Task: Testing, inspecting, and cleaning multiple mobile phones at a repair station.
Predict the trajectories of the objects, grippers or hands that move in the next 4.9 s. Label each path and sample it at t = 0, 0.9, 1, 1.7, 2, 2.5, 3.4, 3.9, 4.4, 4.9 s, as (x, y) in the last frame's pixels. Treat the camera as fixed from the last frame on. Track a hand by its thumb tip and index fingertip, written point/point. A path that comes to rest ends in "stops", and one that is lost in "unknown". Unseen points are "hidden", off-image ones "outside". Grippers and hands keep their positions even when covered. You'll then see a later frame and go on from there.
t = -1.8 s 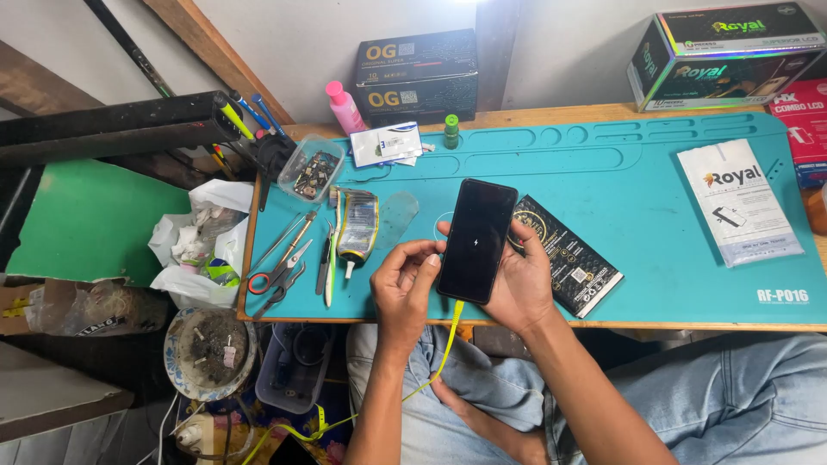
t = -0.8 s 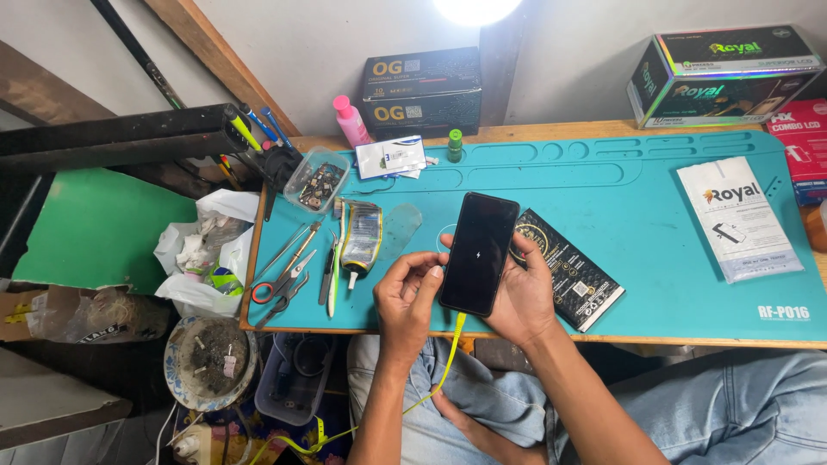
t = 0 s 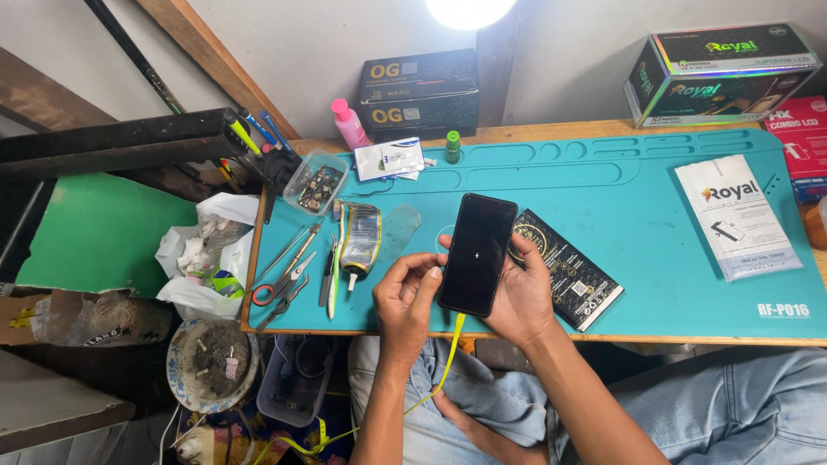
flattened glue tube: (360, 240) (360, 240) (360, 240) (360, 240) (360, 240) (359, 213) (363, 230) stops
clear plastic piece: (401, 229) (401, 229) (401, 229) (401, 229) (401, 229) (395, 219) (307, 249) stops
left hand: (439, 267)/(442, 259) (439, 268)/(442, 259) (439, 268)/(442, 259) (432, 264)/(437, 257) (395, 251)/(381, 236) (398, 239)/(387, 241) (406, 262)/(399, 255) (405, 255)/(398, 260) (408, 253)/(405, 256) (414, 226)/(417, 222)

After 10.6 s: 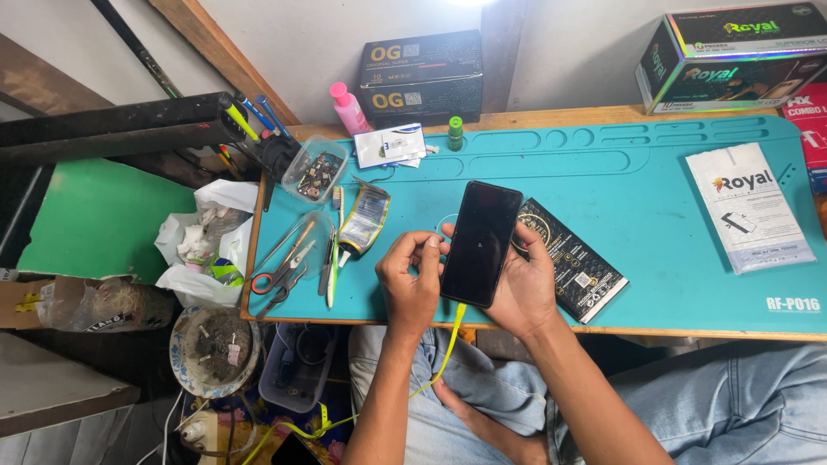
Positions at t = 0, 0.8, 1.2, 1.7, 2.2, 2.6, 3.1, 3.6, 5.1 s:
black realme smartphone: (481, 243) (474, 239) (467, 239) (442, 251) (439, 261) (438, 265) (438, 259) (447, 248) (453, 247)
yellow charging cable: (428, 384) (349, 414) (346, 416) (382, 383) (377, 386) (374, 388) (381, 389) (310, 430) (314, 425)
left hand: (431, 238)/(443, 243) (493, 275)/(423, 213) (490, 277)/(442, 220) (425, 258)/(467, 262) (406, 260)/(469, 272) (407, 268)/(467, 275) (438, 285)/(463, 254) (466, 290)/(425, 214) (474, 288)/(428, 214)
right hand: (516, 219)/(478, 220) (511, 223)/(468, 218) (501, 245)/(480, 238) (485, 259)/(491, 215) (469, 256)/(480, 226) (474, 264)/(488, 230) (449, 290)/(450, 242) (483, 263)/(481, 241) (481, 271)/(488, 244)

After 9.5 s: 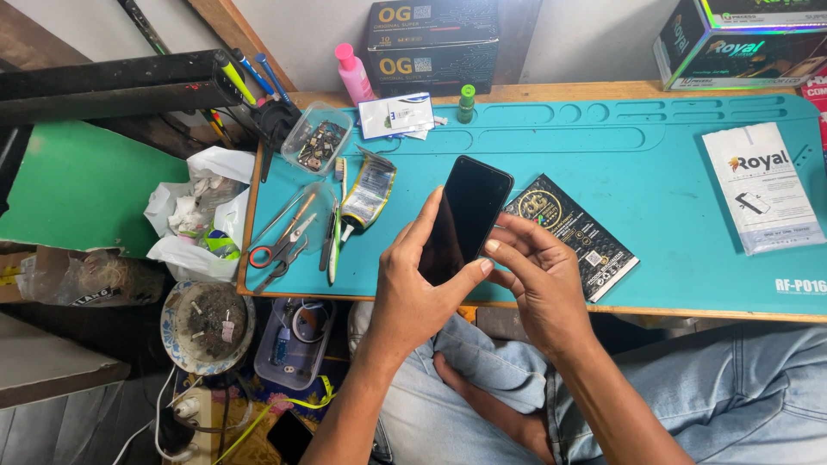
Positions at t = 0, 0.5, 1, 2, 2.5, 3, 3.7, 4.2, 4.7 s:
black realme smartphone: (465, 220) (466, 219) (465, 219) (468, 225) (469, 238) (462, 239) (463, 230) (473, 230) (472, 234)
yellow charging cable: (320, 403) (322, 402) (321, 402) (322, 402) (411, 368) (412, 368) (407, 352) stops
left hand: (487, 263)/(440, 186) (488, 262)/(440, 184) (486, 262)/(439, 186) (493, 271)/(438, 191) (431, 242)/(443, 216) (451, 231)/(440, 203) (481, 196)/(501, 163) (485, 187)/(497, 167) (463, 182)/(484, 173)
right hand: (492, 247)/(497, 219) (492, 246)/(497, 218) (492, 246)/(497, 218) (505, 245)/(501, 224) (507, 240)/(494, 222) (501, 229)/(464, 226) (476, 238)/(481, 201) (484, 241)/(473, 200) (486, 242)/(466, 207)

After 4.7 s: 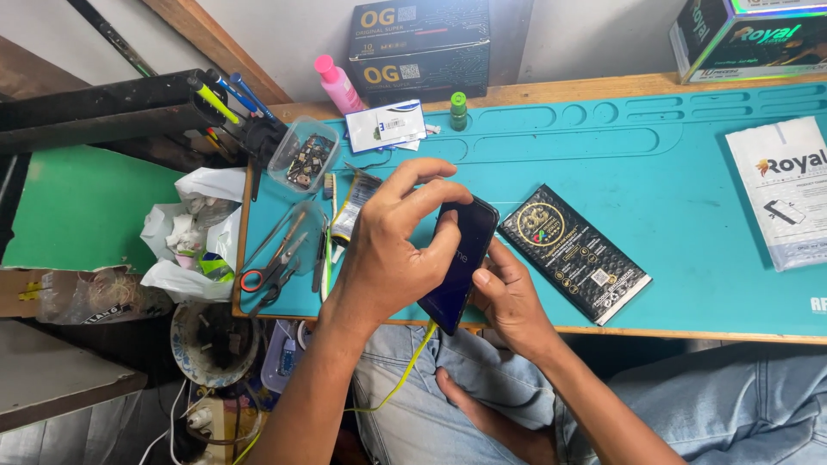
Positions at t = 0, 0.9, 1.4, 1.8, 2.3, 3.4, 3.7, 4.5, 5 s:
black realme smartphone: (459, 262) (459, 264) (472, 243) (476, 242) (474, 243) (433, 273) (419, 268) (409, 248) (397, 250)
yellow charging cable: (394, 390) (397, 392) (406, 386) (424, 340) (419, 346) (385, 433) (391, 424) (390, 407) (381, 406)
left hand: (443, 212)/(465, 202) (445, 214)/(466, 206) (428, 227)/(427, 191) (453, 327)/(437, 273) (405, 310)/(407, 278) (459, 310)/(401, 238) (443, 296)/(393, 233) (436, 267)/(381, 216) (423, 273)/(365, 217)
right hand: (476, 268)/(458, 225) (475, 270)/(458, 225) (495, 242)/(478, 207) (501, 240)/(491, 203) (522, 236)/(463, 211) (473, 275)/(468, 304) (461, 284)/(446, 245) (509, 277)/(503, 233) (443, 275)/(438, 213)

